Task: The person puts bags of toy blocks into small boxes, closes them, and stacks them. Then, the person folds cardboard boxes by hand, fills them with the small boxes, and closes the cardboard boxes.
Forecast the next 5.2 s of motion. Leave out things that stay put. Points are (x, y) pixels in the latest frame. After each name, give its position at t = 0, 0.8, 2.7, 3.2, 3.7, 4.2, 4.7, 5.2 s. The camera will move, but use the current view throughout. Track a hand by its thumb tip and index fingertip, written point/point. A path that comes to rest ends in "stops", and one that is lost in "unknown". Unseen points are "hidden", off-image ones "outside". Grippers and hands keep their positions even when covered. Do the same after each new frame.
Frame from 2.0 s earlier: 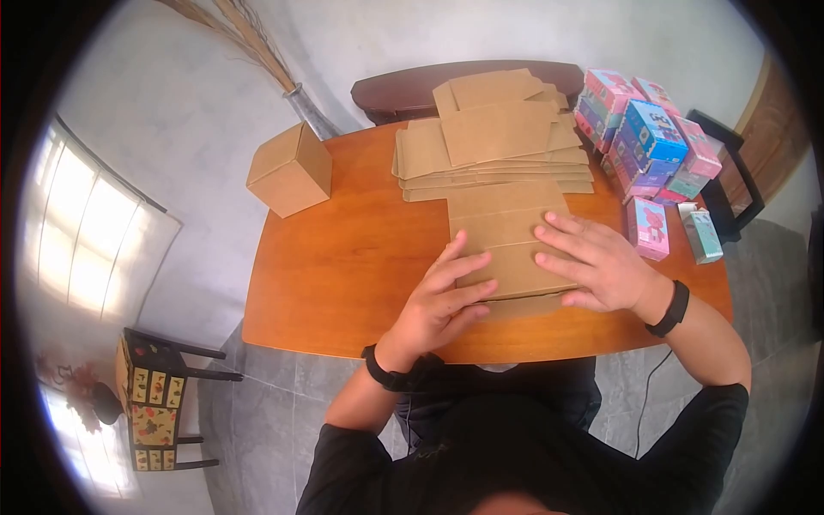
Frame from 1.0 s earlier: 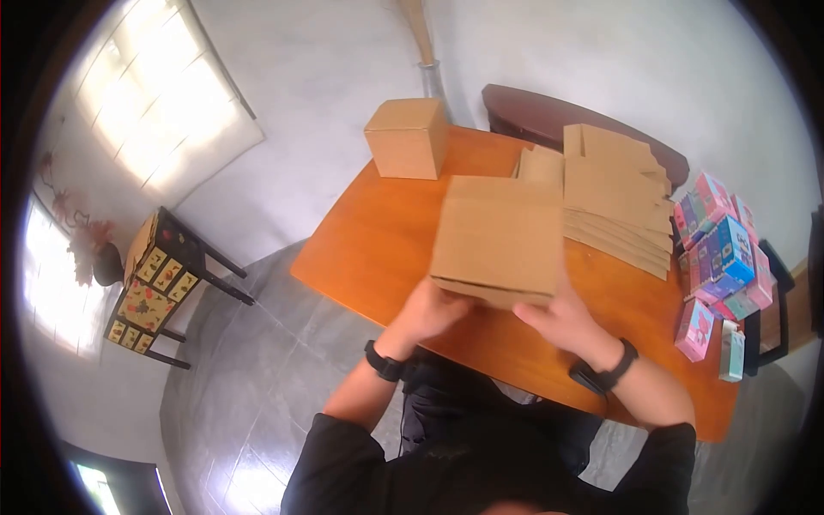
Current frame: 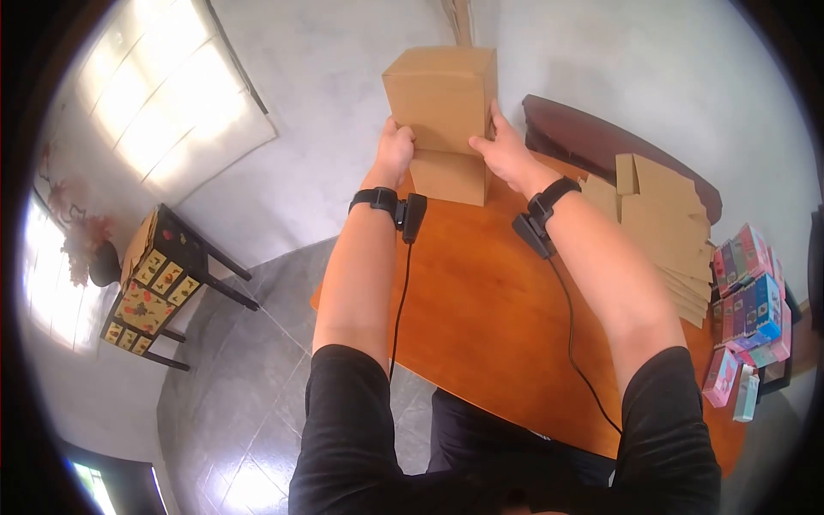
brown cardboard box: (657, 212) (657, 212) (643, 209) (639, 209) (642, 223) (676, 205) (701, 392) (676, 398)
left hand: (412, 132)/(413, 117) (593, 285)/(601, 273) (607, 289)/(608, 294) (606, 289)/(607, 293) (606, 289)/(607, 295) (602, 282)/(605, 292) (641, 291)/(633, 255) (670, 374)/(671, 304)
right hand: (471, 139)/(495, 105) (652, 327)/(661, 290) (685, 236)/(670, 240) (675, 237)/(669, 241) (683, 248)/(680, 250) (713, 240)/(713, 237) (760, 392)/(743, 379) (728, 429)/(711, 396)

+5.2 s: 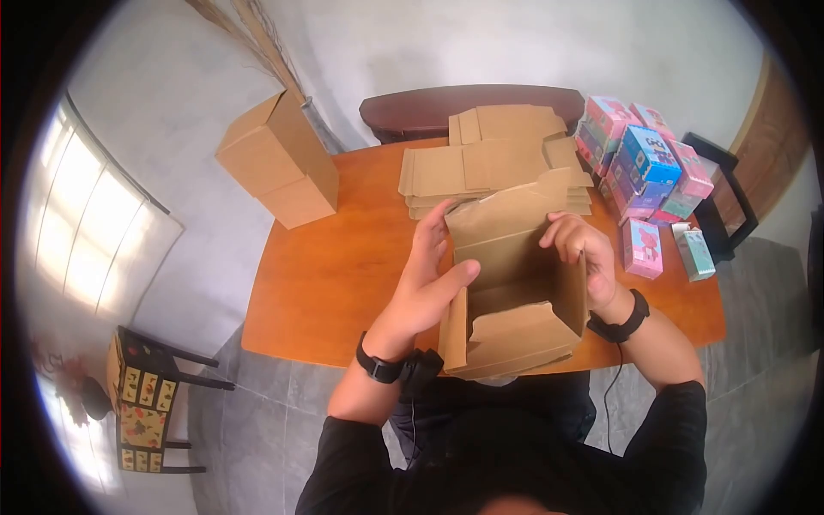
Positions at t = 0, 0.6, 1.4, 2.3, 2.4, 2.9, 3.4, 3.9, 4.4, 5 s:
brown cardboard box: (515, 283) (517, 281) (511, 301) (521, 315) (524, 309) (509, 278) (512, 280) (511, 282) (511, 282) (522, 256)
left hand: (471, 262)/(453, 203) (460, 234)/(471, 220) (475, 256)/(464, 276) (489, 338)/(475, 320) (490, 318)/(475, 308) (489, 266)/(479, 252) (494, 326)/(490, 291) (500, 336)/(506, 269) (503, 333)/(502, 254) (400, 261)/(433, 220)
right hand: (601, 285)/(575, 263) (595, 350)/(585, 268) (573, 361)/(550, 268) (582, 299)/(585, 296) (575, 298)/(586, 290) (551, 328)/(538, 252) (555, 311)/(544, 264) (539, 301)/(533, 268) (543, 292)/(540, 253) (623, 228)/(584, 214)

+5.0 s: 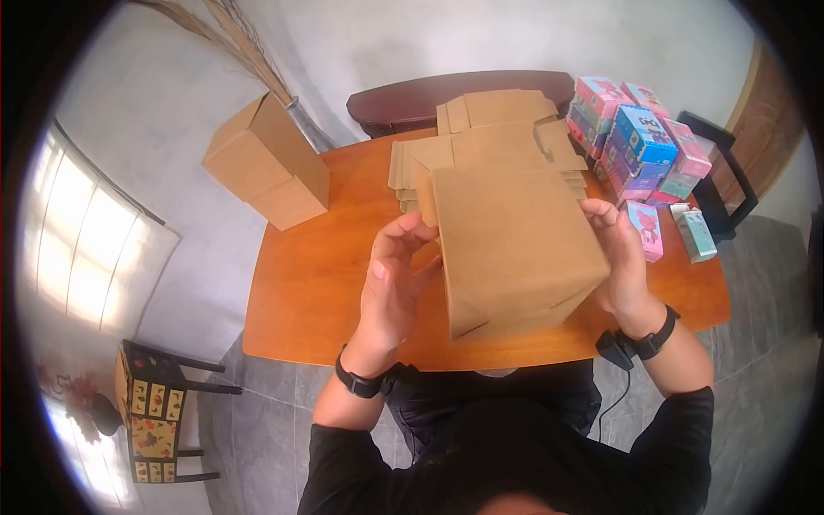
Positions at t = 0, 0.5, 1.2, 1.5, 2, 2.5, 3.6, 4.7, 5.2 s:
brown cardboard box: (512, 247) (495, 237) (512, 246) (516, 247) (508, 239) (502, 238) (498, 243) (504, 243) (500, 257)
small pink toy box: (646, 230) (646, 230) (646, 230) (646, 230) (646, 230) (646, 230) (646, 230) (624, 246) (524, 194)
left hand: (382, 261)/(419, 214) (430, 243)/(413, 206) (405, 228)/(387, 204) (484, 329)/(440, 240) (442, 224)/(411, 175) (432, 157)/(419, 154) (448, 215)/(455, 189) (447, 210)/(447, 188) (443, 210)/(445, 188)
right hand: (618, 213)/(577, 199) (548, 261)/(585, 177) (572, 221)/(557, 202) (551, 231)/(553, 187) (559, 239)/(581, 185) (567, 251)/(580, 204) (560, 249)/(546, 215) (629, 245)/(643, 235) (541, 198)/(531, 126)

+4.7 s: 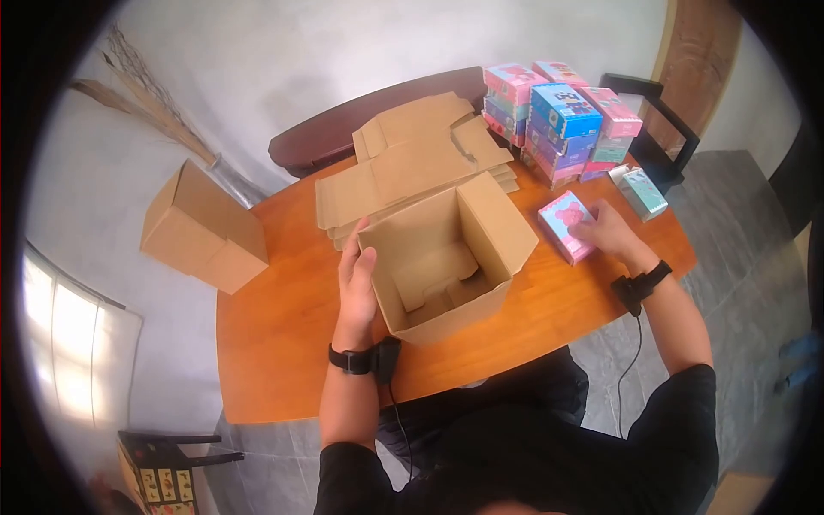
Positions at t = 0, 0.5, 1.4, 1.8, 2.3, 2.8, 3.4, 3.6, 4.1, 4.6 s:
brown cardboard box: (438, 261) (437, 277) (437, 270) (436, 262) (437, 262) (438, 263) (441, 264) (440, 265) (442, 278) (437, 279)
small pink toy box: (568, 227) (437, 214) (402, 293) stops
small teal toy box: (639, 192) (639, 192) (639, 192) (639, 192) (628, 204) (618, 209) (601, 224) (566, 208) (428, 273) (425, 293)
right hand: (572, 226)/(585, 210) (452, 215)/(427, 141) (435, 247)/(441, 234) (649, 178)/(657, 178) (632, 202)/(638, 201) (617, 196)/(622, 174) (602, 199)/(598, 182) (573, 176)/(570, 153) (408, 237)/(401, 214) (413, 269)/(421, 266)

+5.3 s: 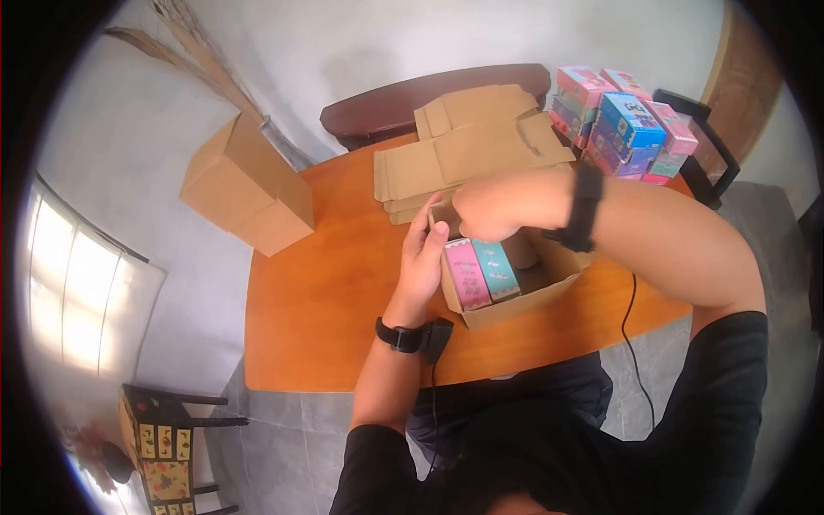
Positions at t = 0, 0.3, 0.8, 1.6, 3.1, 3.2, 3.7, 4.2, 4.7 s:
brown cardboard box: (505, 264) (511, 247) (512, 246) (513, 246) (508, 259) (509, 258) (510, 262) (510, 259) (510, 250)
pink patterned toy box: (675, 130) (673, 130) (670, 130) (669, 127) (482, 249) (483, 248) (484, 251) (491, 251) (494, 263)
gray patterned toy box: hidden hidden (669, 161) (672, 153) (488, 223) (495, 231) (520, 278) stops
left hand: (443, 221)/(441, 195) (441, 223)/(443, 198) (443, 221)/(442, 196) (444, 220)/(442, 195) (448, 226)/(438, 195) (453, 227)/(440, 196) (454, 229)/(443, 198) (453, 230)/(443, 199) (416, 219)/(434, 219)
right hand: (483, 229)/(490, 225) (614, 107)/(617, 90) (672, 125)/(682, 136) (682, 118)/(675, 123) (485, 240)/(489, 199) (495, 234)/(490, 192) (482, 239)/(498, 207) (491, 242)/(498, 217) (575, 156)/(572, 150)

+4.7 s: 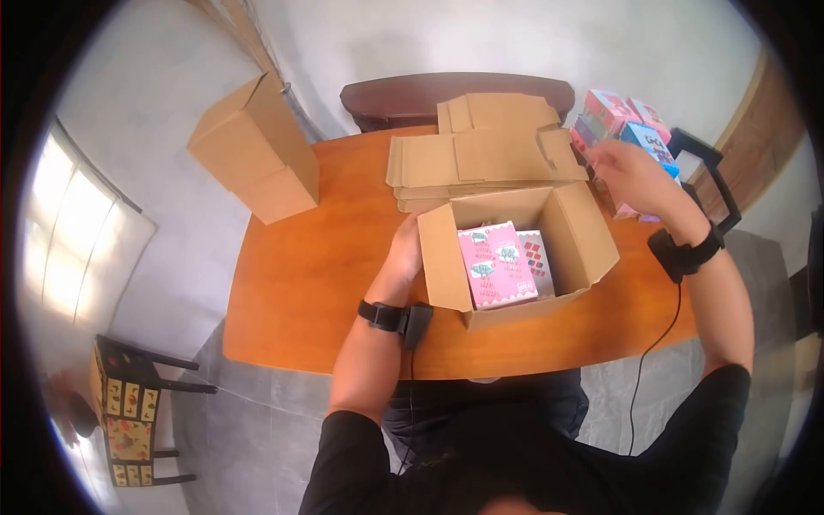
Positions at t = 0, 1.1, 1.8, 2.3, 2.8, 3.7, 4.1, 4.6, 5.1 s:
brown cardboard box: (515, 255) (524, 261) (435, 268) (259, 239) (265, 228) stops
brown cardboard box: (488, 148) (488, 148) (488, 148) (488, 148) (488, 148) (484, 163) (495, 218) (531, 213) (513, 260)
left hand: (428, 209)/(444, 212) (496, 309)/(501, 267) (422, 332)/(395, 281) (259, 277)/(248, 261) (416, 206)/(410, 198) (481, 214)/(489, 196) (462, 296)/(472, 280) (473, 284)/(423, 213) (498, 265)/(462, 176)
right hand: (596, 176)/(592, 170) (559, 295)/(557, 254) (481, 337)/(488, 249) (302, 274)/(302, 237) (581, 189)/(579, 182) (569, 185)/(557, 185) (563, 191)/(543, 180) (602, 170)/(582, 152) (547, 204)/(527, 190)

